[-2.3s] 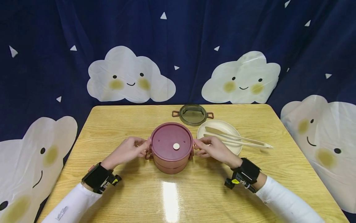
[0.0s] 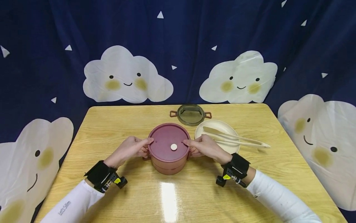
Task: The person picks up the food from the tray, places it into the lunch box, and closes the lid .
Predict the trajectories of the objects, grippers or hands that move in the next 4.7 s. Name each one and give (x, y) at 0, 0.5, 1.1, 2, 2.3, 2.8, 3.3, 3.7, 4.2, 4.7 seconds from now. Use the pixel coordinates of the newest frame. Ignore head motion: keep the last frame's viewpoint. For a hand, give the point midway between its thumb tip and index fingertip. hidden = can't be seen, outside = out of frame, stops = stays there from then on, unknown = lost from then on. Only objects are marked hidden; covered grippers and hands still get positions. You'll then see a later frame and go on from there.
left hand: (152, 147) (154, 145) (154, 144) (148, 155) (149, 157) (149, 157) (150, 154) (151, 153) (152, 153) (148, 148)

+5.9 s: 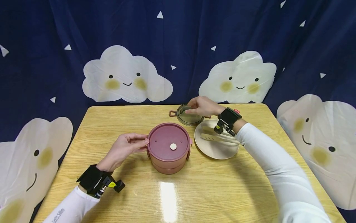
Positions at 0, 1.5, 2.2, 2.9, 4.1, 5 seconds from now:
transparent dark lid with side clasps: (190, 115) (189, 113) (190, 108) (190, 113) (171, 134) (168, 141)
right hand: (189, 110) (189, 109) (190, 105) (191, 109) (170, 131) (168, 138)

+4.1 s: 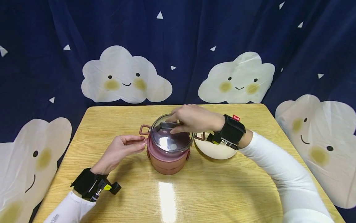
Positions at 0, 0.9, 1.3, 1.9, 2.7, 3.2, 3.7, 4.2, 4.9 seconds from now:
transparent dark lid with side clasps: (171, 134) (169, 141) stops
right hand: (170, 131) (168, 138) (167, 138) (186, 135) (192, 148) (191, 145) (192, 145) (194, 140) (192, 143)

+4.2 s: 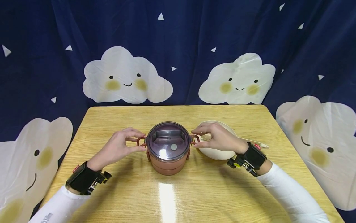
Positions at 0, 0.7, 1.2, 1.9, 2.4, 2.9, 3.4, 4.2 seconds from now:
left hand: (147, 142) (149, 143) (150, 144) (147, 135) (150, 138) stops

